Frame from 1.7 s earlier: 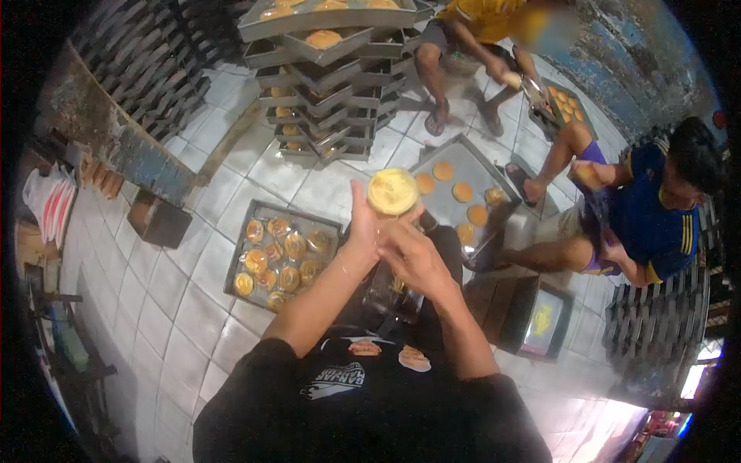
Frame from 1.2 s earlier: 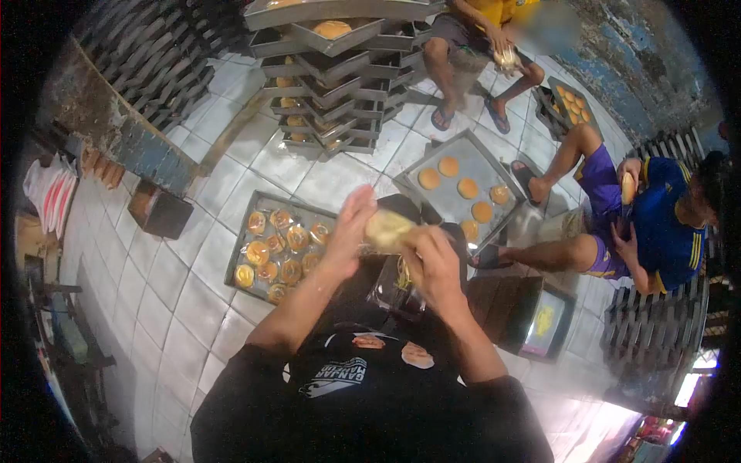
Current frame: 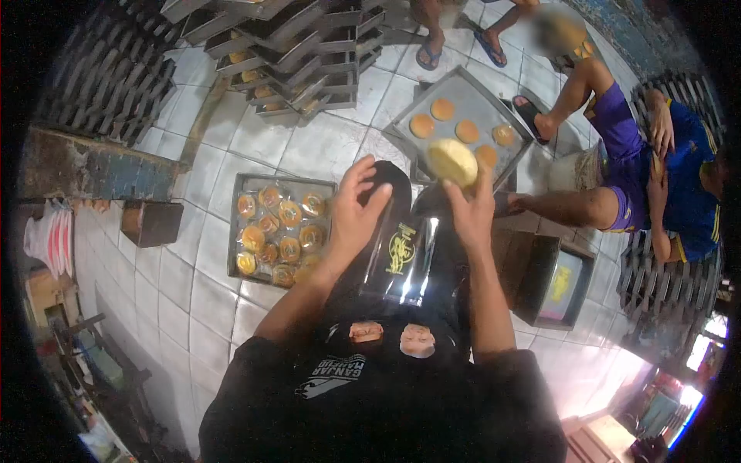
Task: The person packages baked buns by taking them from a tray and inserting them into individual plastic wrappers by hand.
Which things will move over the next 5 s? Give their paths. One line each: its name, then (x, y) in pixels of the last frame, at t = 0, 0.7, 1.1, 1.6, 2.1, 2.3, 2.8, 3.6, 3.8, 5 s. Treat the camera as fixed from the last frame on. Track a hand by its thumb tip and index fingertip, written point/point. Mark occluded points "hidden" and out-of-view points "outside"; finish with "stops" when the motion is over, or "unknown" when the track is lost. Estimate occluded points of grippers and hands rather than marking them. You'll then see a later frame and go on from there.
round golden bun: (421, 125) (421, 125) (421, 125) (421, 125) (421, 125) (421, 125) (421, 125) (465, 126) (453, 180) (362, 174)
clear wrapper with yellow logo: (401, 252) (401, 252) (399, 267) (399, 240) (414, 225) (382, 194) (343, 224) (364, 164) (365, 150) (370, 168)
left hand: (387, 193)/(379, 169) (376, 279)/(393, 268) (381, 287)/(383, 284) (382, 277)/(375, 285) (392, 255)/(389, 248) (379, 199)/(387, 209) (348, 206)/(353, 202) (365, 156)/(380, 163) (363, 153)/(370, 154) (320, 158)/(375, 145)
right hand: (447, 185)/(471, 160) (427, 296)/(440, 261) (428, 285)/(440, 261) (431, 282)/(436, 275) (463, 276)/(459, 271) (482, 195)/(472, 201) (430, 129)/(432, 128) (478, 131)/(467, 122) (450, 202)/(461, 173) (368, 257)/(370, 243)

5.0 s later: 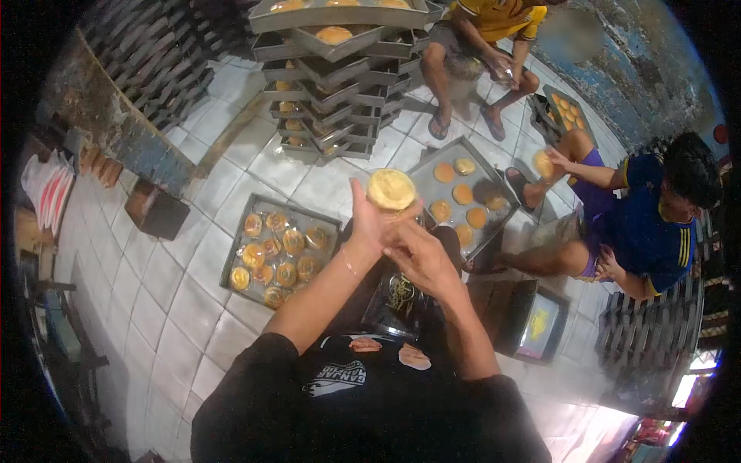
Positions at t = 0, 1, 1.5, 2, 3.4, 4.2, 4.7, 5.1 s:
round golden bun: (391, 190) (382, 201) (389, 237) (394, 221) (422, 187) stops
round golden bun: (462, 193) (462, 193) (462, 193) (462, 193) (462, 193) (462, 193) (456, 193) (481, 185)
clear wrapper with yellow logo: (391, 194) (382, 206) (389, 238) (394, 222) (422, 187) stops
clear wrapper with yellow logo: (398, 296) (398, 296) (398, 296) (398, 296) (425, 279) (344, 222) (337, 215) (367, 199)
left hand: (358, 176)/(399, 176) (349, 186)/(378, 182) (369, 199)/(382, 196) (363, 193)/(365, 203) (412, 277)/(415, 281) (378, 193)/(373, 197) (371, 187)/(368, 187) (381, 192)/(378, 196)
right hand: (389, 248)/(393, 237) (380, 258)/(389, 257) (409, 232)/(413, 223) (435, 205)/(432, 224) (464, 265)/(461, 262) (465, 200)/(466, 201) (451, 193)/(464, 192) (488, 187)/(484, 181)

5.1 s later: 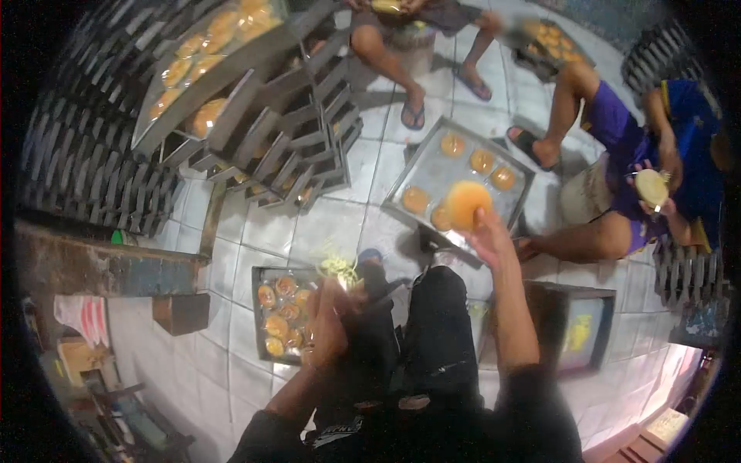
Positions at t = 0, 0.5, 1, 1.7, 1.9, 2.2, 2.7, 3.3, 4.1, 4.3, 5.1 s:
round golden bun: (468, 204) (386, 348) (331, 327) (313, 300) (323, 292) (322, 278) (362, 326) (369, 320) (465, 198) stops
clear wrapper with yellow logo: (338, 272) (363, 284) (333, 317) (321, 297) (330, 290) (328, 279) (363, 321) (370, 318) (465, 198) stops
left hand: (333, 285)/(337, 283) (352, 300)/(373, 294) (308, 339)/(329, 321) (275, 301)/(315, 281) (278, 299)/(323, 275) (274, 293)/(303, 275) (319, 327)/(333, 317) (324, 337)/(331, 343) (375, 312)/(371, 294) (387, 314)/(381, 294) (482, 404)/(487, 394)
right hand: (476, 209)/(471, 196) (401, 363)/(387, 361) (348, 372)/(325, 352) (335, 380)/(321, 370) (334, 381)/(330, 373) (342, 453)/(347, 443) (353, 336)/(358, 327) (386, 340)/(387, 350) (443, 354)/(449, 347) (448, 350)/(451, 348) (397, 297)/(399, 284)

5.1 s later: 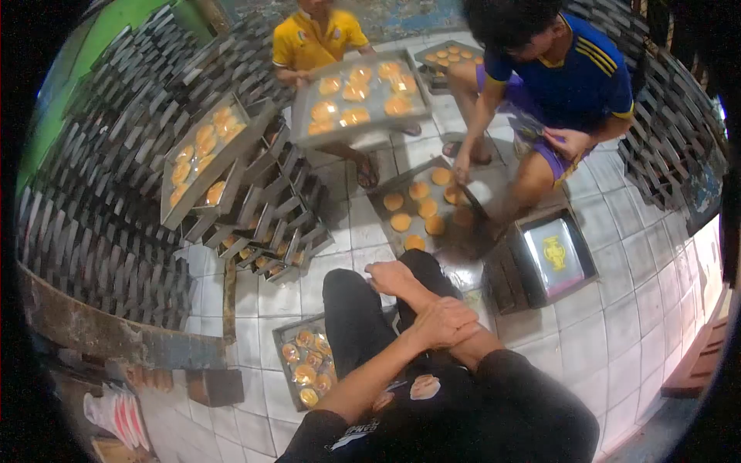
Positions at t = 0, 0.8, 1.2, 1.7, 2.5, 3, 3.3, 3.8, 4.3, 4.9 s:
bunch of clear printed wrappers: hidden hidden hidden hidden (554, 252) (552, 255) (555, 238) (371, 306) (397, 342) (396, 350)
left hand: (470, 330)/(472, 321) (329, 280)/(327, 272) (320, 281)/(320, 274) (330, 271)/(331, 266) (332, 279)/(332, 274) (328, 282)/(327, 275) (334, 284)/(330, 272) (339, 308)/(352, 296) (366, 346)/(358, 329) (364, 352)/(367, 352)
right hand: (371, 278)/(372, 271) (416, 295)/(417, 268) (415, 287)/(420, 260) (420, 272)/(429, 248) (541, 256)/(547, 251) (556, 247)/(559, 243) (569, 233)/(561, 222) (378, 308)/(374, 282) (402, 333)/(405, 315) (410, 310)/(406, 303)

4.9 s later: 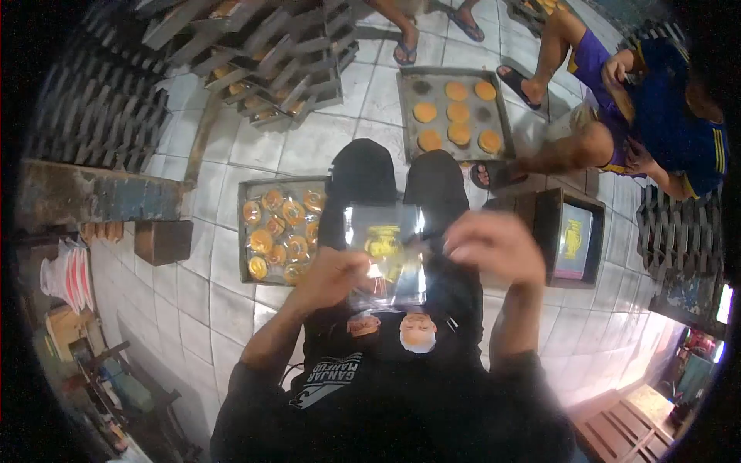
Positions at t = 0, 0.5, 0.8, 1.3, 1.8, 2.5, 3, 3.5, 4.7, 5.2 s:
round golden bun: (430, 140) (430, 140) (425, 143) (437, 115) (412, 160) (363, 123) (343, 142) (390, 187) (431, 141) (431, 141)
clear wrapper with yellow logo: (383, 244) (310, 247) (263, 265) (325, 169) (388, 134) (374, 124) (355, 146) (395, 180) (431, 141) (431, 141)
left hand: (368, 265)/(370, 263) (347, 159)/(350, 164) (334, 148)/(332, 151) (344, 119)/(351, 128) (368, 124)/(388, 126) (311, 128)/(348, 114) (275, 146)/(312, 129) (329, 152)/(346, 156) (360, 237)/(371, 219) (350, 179)/(357, 186)
right hand: (461, 239)/(455, 226) (436, 137)/(439, 138) (424, 138)/(429, 137) (444, 105)/(442, 101) (413, 185)/(404, 153) (355, 174)/(338, 145) (357, 243)/(357, 231) (363, 157)/(372, 159) (424, 212)/(430, 183) (476, 196)/(477, 190)

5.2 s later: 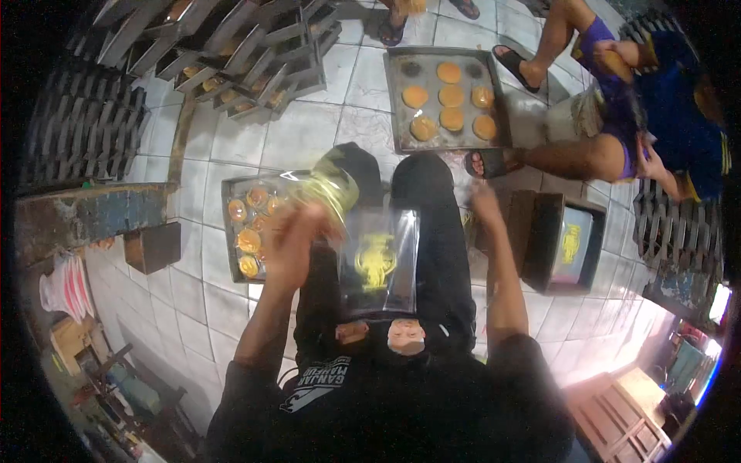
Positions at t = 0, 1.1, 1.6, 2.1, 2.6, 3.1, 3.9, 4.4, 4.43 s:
round golden bun: (452, 119) (451, 123) (445, 179) (303, 223) (297, 167) (269, 168) (285, 193) (321, 217) (322, 217)
clear wrapper with yellow logo: (325, 191) (323, 138) (322, 131) (290, 164) (304, 165) (261, 191) (294, 194) (324, 205) (325, 205)
left hand: (328, 213)/(337, 218) (317, 147)/(318, 146) (319, 141)/(328, 138) (299, 180)/(330, 169) (291, 162)/(317, 137) (237, 166)/(271, 136) (257, 181)/(294, 160) (297, 172)/(312, 164) (301, 169)/(315, 165)
right hand: (471, 198)/(471, 190) (447, 125)/(459, 117) (440, 208)/(451, 167) (336, 262)/(310, 237) (328, 216)/(305, 187) (314, 297)/(324, 290) (344, 262)/(347, 248) (344, 183)/(346, 172) (344, 180)/(345, 172)

